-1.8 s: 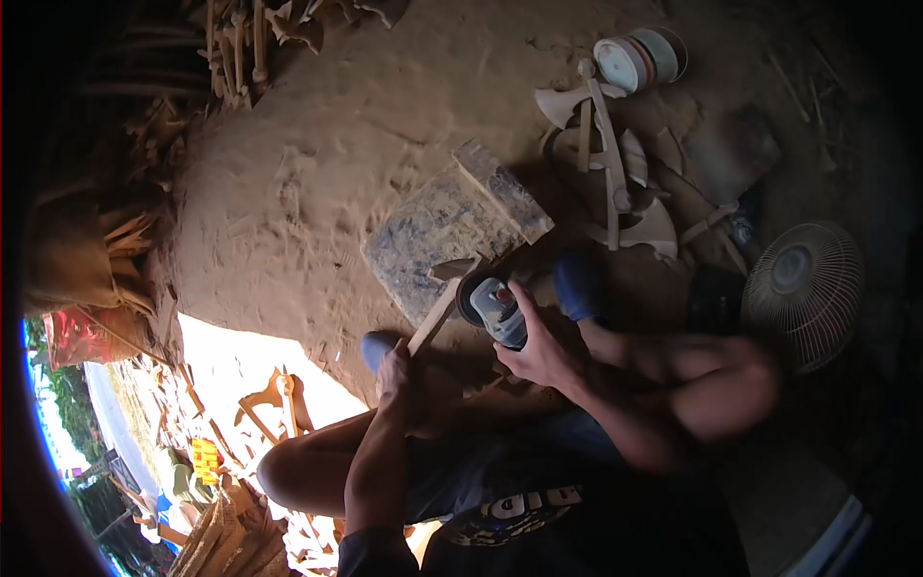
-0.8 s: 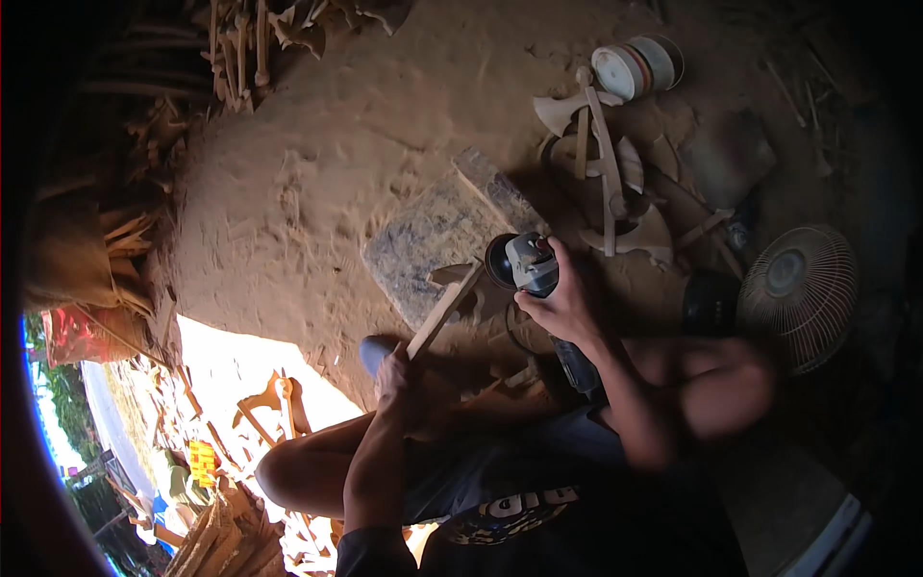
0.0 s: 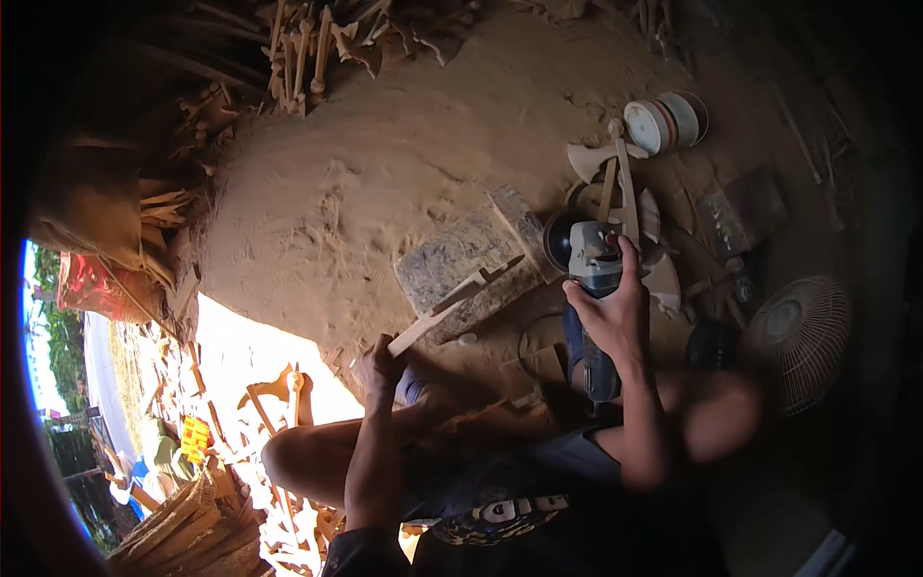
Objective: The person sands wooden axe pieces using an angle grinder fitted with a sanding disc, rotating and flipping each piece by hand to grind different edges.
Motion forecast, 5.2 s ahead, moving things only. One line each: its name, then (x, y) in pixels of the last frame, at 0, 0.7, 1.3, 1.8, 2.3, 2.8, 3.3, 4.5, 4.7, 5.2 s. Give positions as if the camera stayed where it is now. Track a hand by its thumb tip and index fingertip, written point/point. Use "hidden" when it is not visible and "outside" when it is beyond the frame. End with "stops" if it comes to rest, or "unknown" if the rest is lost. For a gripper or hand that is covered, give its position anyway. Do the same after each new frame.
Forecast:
angle grinder with sanding disc: (594, 288) (494, 323) (470, 335) (490, 294) (492, 292) (505, 281) (518, 270) (457, 339) (459, 336) (472, 339)
left hand: (399, 349)/(392, 346) (419, 358)/(412, 342) (418, 366)/(418, 351) (414, 362)/(416, 352) (414, 360)/(415, 351) (415, 359)/(415, 351) (418, 360)/(416, 350) (408, 348)/(407, 344) stops
right hand: (573, 286)/(620, 236) (497, 349)/(508, 291) (470, 354)/(474, 297) (487, 310)/(499, 257) (491, 312)/(501, 257) (499, 303)/(515, 250) (509, 290)/(528, 240) (463, 362)/(460, 306) (465, 362)/(465, 304) (469, 368)/(485, 309)

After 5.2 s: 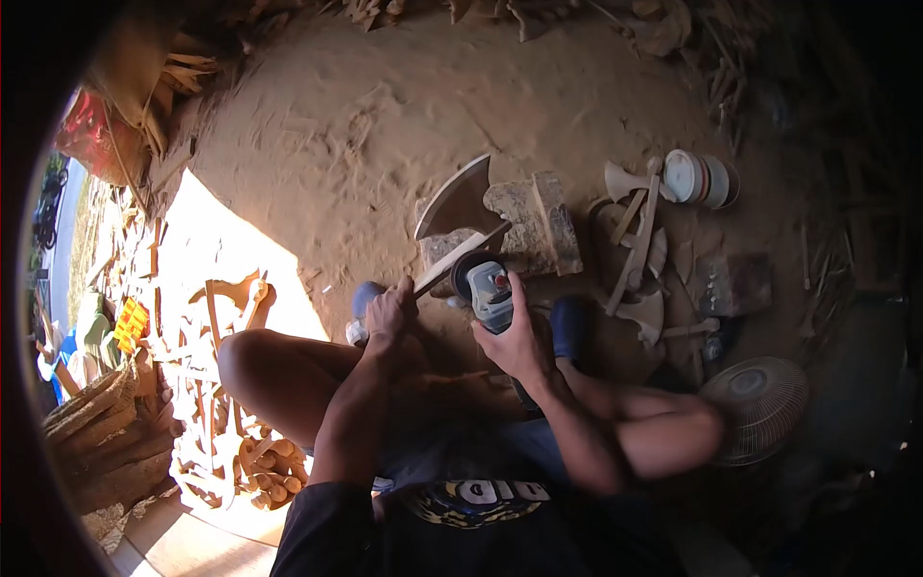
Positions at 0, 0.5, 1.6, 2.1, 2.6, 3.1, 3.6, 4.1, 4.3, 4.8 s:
angle grinder with sanding disc: (493, 300) (479, 291) (510, 277) (529, 272) (529, 263) (559, 254) (552, 286) (599, 265) (633, 276) (705, 307)
wooden axe: (448, 264) (438, 273) (443, 265) (446, 264) (447, 264) (447, 263) (443, 264) (411, 212) (344, 198) (314, 212)
left hand: (407, 295)/(404, 292) (409, 298)/(404, 296) (404, 295)/(402, 296) (406, 297)/(403, 298) (406, 297)/(402, 298) (406, 297)/(402, 298) (404, 298)/(401, 299) (416, 268)/(413, 267) (368, 192)/(362, 183) (338, 205)/(343, 211)
right hand: (480, 328)/(515, 275) (466, 314)/(502, 258) (498, 306)/(535, 255) (517, 293)/(558, 245) (518, 284)/(554, 234) (536, 254)/(585, 219) (536, 258)/(553, 238) (595, 241)/(615, 220) (639, 247)/(661, 230) (712, 284)/(750, 227)

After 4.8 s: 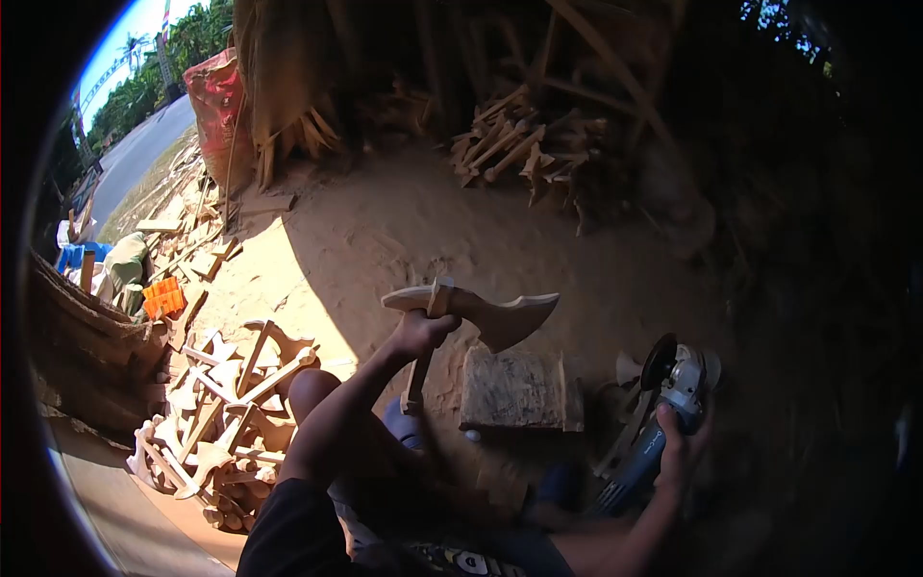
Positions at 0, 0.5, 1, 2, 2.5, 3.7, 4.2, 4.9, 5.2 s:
angle grinder with sanding disc: (663, 426) (576, 428) (615, 414) (622, 419) (593, 423) (719, 506) (702, 487) (682, 457) (687, 453)
wooden axe: (434, 320) (435, 360) (453, 360) (436, 330) (441, 334) (610, 371) (620, 398) stops
wooden axe: hidden hidden hidden hidden hidden hidden (318, 481) (321, 489) (317, 435)
left hand: (454, 324)/(452, 329) (493, 379)/(488, 373) (501, 365)/(504, 351) (478, 346)/(482, 336) (496, 350)/(501, 341) (622, 378)/(627, 373) (299, 385)/(297, 385) (314, 503)/(309, 500) (303, 450)/(301, 448)
right hand: (666, 407)/(698, 378) (560, 424)/(588, 384) (604, 406)/(637, 382) (616, 414)/(644, 382) (581, 419)/(605, 383) (763, 490)/(751, 480) (739, 460)/(721, 453) (700, 429)/(684, 421) (711, 425)/(695, 417)

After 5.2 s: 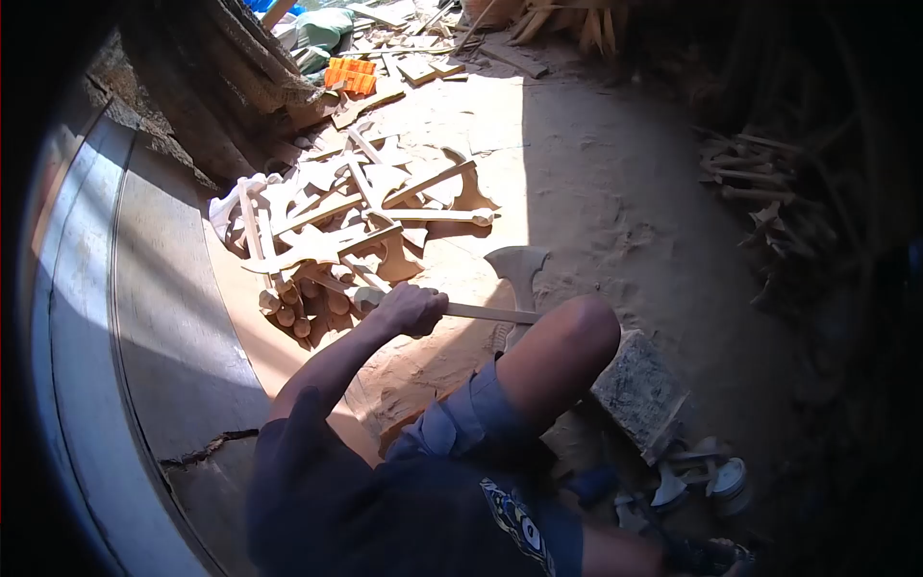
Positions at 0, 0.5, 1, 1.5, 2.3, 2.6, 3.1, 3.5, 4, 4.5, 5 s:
angle grinder with sanding disc: (710, 555) (723, 512) (655, 454) (638, 445) (648, 445) (653, 443) (657, 445) (658, 446) (663, 451) (679, 458) (658, 450)
wooden axe: (473, 312) (677, 359) (627, 404) (625, 404) (627, 405) (633, 407) (641, 413) (641, 413) (643, 415) (633, 412) (648, 396)
left hand: (438, 311)/(435, 307) (647, 340)/(647, 328) (579, 382)/(597, 375) (590, 380)/(596, 378) (585, 384)/(601, 377) (592, 384)/(603, 379) (596, 381)/(610, 382) (592, 377)/(605, 377) (593, 378)/(605, 378) (580, 391)/(585, 389) (613, 367)/(613, 365)
right hand: (740, 551)/(736, 535) (738, 502)/(759, 504) (640, 453)/(678, 449) (621, 449)/(659, 443) (632, 448)/(669, 444) (638, 447)/(673, 444) (643, 446)/(677, 445) (645, 448)/(679, 448) (649, 451)/(683, 454) (666, 455)/(696, 462) (641, 458)/(679, 446)

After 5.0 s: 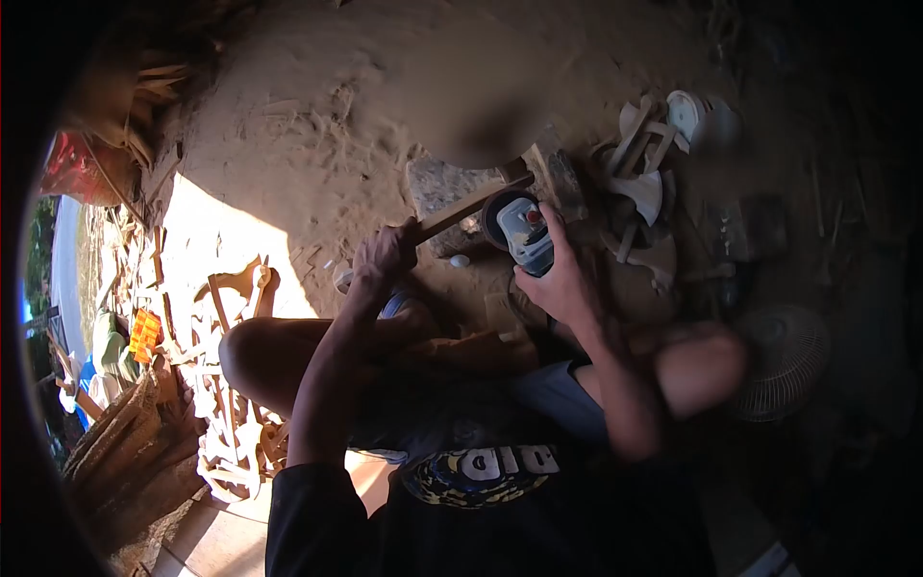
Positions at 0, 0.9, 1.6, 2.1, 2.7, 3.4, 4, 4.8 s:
angle grinder with sanding disc: (526, 239) (517, 237) (512, 245) (518, 243) (536, 241) (546, 238) (558, 236) (577, 249)
wooden axe: (456, 211) (456, 222) (449, 228) (450, 233) (452, 224) (454, 222) (456, 220) (454, 214)
right hand: (521, 267)/(543, 204) (513, 263)/(537, 204) (503, 273)/(538, 216) (508, 273)/(541, 216) (522, 268)/(559, 214) (532, 265)/(569, 217) (546, 261)/(583, 218) (555, 240)/(606, 208)

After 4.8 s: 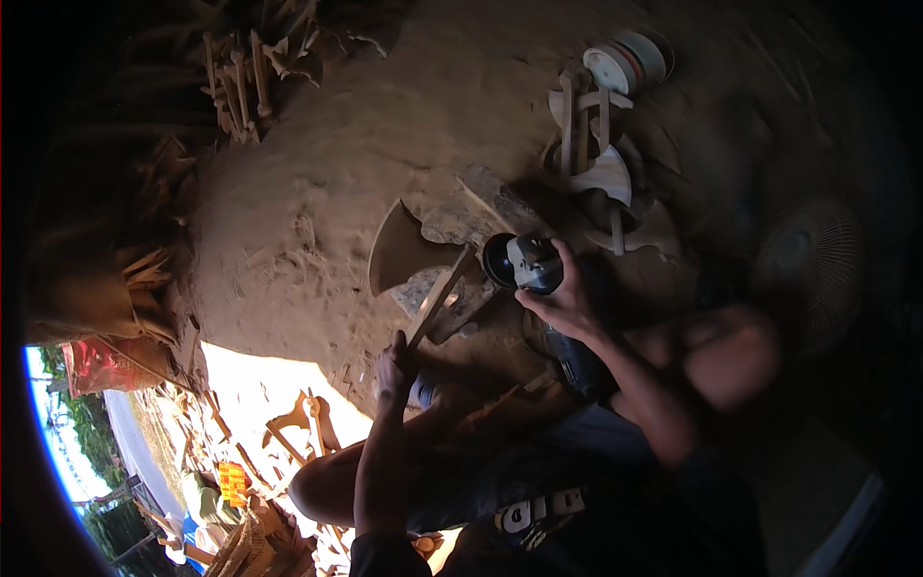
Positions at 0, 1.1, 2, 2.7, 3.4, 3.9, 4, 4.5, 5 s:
angle grinder with sanding disc: (545, 291) (513, 279) (462, 309) (472, 266) (481, 236) (483, 231) (487, 225) (477, 259) (460, 325)
wooden axe: (437, 297) (450, 291) (447, 320) (445, 304) (448, 291) (449, 289) (450, 285) (440, 295) (433, 314)
left hand: (412, 347)/(404, 345) (416, 341)/(424, 364) (426, 336)/(432, 366) (425, 338)/(431, 370) (423, 338)/(430, 371) (422, 340)/(429, 373) (421, 340)/(429, 373) (424, 338)/(409, 349) (426, 345)/(413, 352)
right hand: (519, 295)/(556, 234) (500, 310)/(525, 231) (473, 331)/(459, 271) (476, 288)/(469, 230) (482, 260)/(482, 201) (485, 253)/(488, 196) (487, 247)/(490, 191) (482, 280)/(474, 211) (473, 345)/(451, 283)

